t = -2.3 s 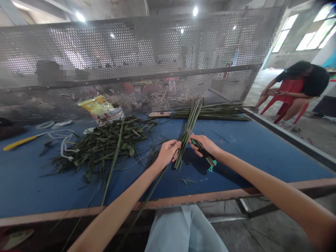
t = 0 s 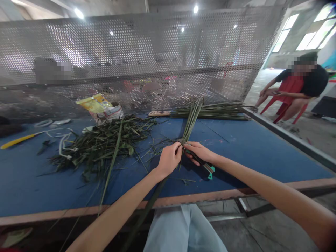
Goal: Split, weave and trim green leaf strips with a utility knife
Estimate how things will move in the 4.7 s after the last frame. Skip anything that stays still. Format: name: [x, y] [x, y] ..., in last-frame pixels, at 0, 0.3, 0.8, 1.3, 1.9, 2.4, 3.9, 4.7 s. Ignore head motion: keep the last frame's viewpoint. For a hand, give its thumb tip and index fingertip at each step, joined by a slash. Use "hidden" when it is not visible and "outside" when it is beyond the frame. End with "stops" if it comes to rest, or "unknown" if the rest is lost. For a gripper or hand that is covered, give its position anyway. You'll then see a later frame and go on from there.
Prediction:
green and black utility knife: [200, 160] [201, 156] [200, 158] [203, 152] [200, 159] [203, 151] stops
long green leaf strip: [165, 176] [166, 174] [166, 172] [171, 164] [169, 167] [173, 160] [175, 154] [178, 151]
right hand: [183, 145]/[186, 150] [186, 140]/[184, 144] [185, 143]/[186, 149] [188, 136]/[191, 141] [183, 145]/[186, 151] [189, 136]/[192, 140] [186, 138]/[188, 143] [188, 136]/[191, 142]

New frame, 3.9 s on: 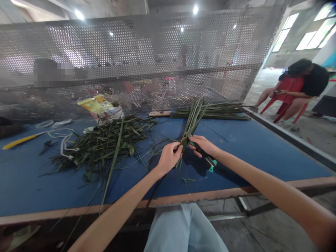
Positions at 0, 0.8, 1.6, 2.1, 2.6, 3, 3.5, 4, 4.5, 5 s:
green and black utility knife: [202, 153] [203, 152] [204, 148] [201, 157] [203, 153] [200, 158] [202, 151] [201, 158] [213, 134] [201, 150]
long green leaf strip: [175, 154] [178, 150] [183, 143] [183, 143] [184, 140] [184, 141] [184, 139] [185, 140] [194, 146] [179, 169]
left hand: [184, 145]/[181, 155] [184, 145]/[182, 154] [184, 145]/[185, 151] [185, 144]/[186, 151] [184, 146]/[185, 152] [185, 146]/[187, 150] [184, 146]/[184, 151] [185, 145]/[185, 151] [189, 155]/[185, 161] [188, 146]/[190, 150]
right hand: [186, 138]/[188, 142] [188, 136]/[191, 141] [190, 133]/[194, 138] [184, 143]/[186, 149] [188, 138]/[187, 142] [183, 145]/[186, 150] [189, 138]/[186, 142] [184, 145]/[187, 152] [206, 121]/[207, 125] [185, 141]/[190, 147]

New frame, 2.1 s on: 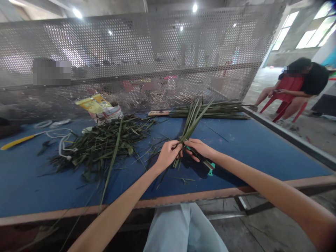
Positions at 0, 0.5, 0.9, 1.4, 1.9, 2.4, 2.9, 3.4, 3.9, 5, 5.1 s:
green and black utility knife: [200, 157] [202, 152] [199, 158] [201, 151] [200, 157] [212, 134] [200, 150] [207, 140] stops
long green leaf strip: [182, 143] [183, 139] [183, 140] [183, 139] [184, 140] [193, 146] [178, 168] [169, 173] [169, 174] [169, 171] [169, 171]
left hand: [184, 144]/[185, 151] [183, 146]/[184, 152] [184, 146]/[186, 150] [183, 145]/[183, 151] [184, 145]/[183, 150] [187, 155]/[184, 161] [187, 146]/[189, 150] [187, 148]/[186, 155] [188, 146]/[184, 152] stops
right hand: [183, 143]/[185, 149] [187, 138]/[186, 142] [182, 145]/[185, 150] [188, 137]/[185, 141] [183, 144]/[186, 152] [205, 121]/[206, 124] [184, 141]/[189, 146] [196, 126]/[198, 133] [196, 126]/[196, 133] [199, 124]/[198, 129] [199, 124]/[198, 129]

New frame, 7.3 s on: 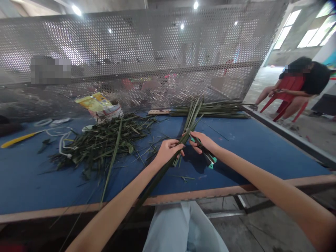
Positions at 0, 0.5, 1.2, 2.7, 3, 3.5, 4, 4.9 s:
green and black utility knife: [203, 149] [199, 157] [202, 150] [202, 151] [199, 157] [203, 148] [201, 154] [202, 154]
long green leaf strip: [165, 168] [169, 165] [174, 157] [180, 146] [179, 144] [183, 140] stops
right hand: [189, 133]/[186, 137] [182, 142]/[184, 151] [189, 134]/[193, 144] [188, 133]/[188, 141] [183, 141]/[185, 151] [190, 132]/[187, 138] [186, 137]/[188, 146] [186, 139]/[191, 148]

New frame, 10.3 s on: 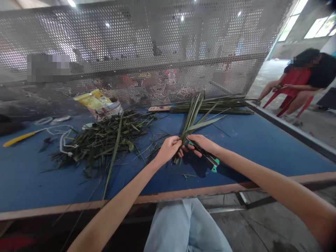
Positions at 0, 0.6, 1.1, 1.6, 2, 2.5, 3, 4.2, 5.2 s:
long green leaf strip: [184, 136] [184, 136] [183, 131] [187, 130] [189, 125] [190, 125] [186, 126] [187, 129] [187, 130]
left hand: [186, 140]/[185, 145] [185, 141]/[182, 146] [182, 137]/[182, 143] [180, 135]/[177, 140] [182, 137]/[182, 141] [181, 137]/[181, 142] [183, 137]/[180, 142] [186, 139]/[184, 142] [187, 141]/[186, 145]
right hand: [187, 137]/[190, 145] [186, 139]/[189, 147] [185, 135]/[188, 142] [194, 127]/[200, 130] [198, 119]/[203, 128] [203, 115]/[207, 121] [202, 120]/[196, 114] [191, 129]/[190, 131] [191, 129]/[191, 132]

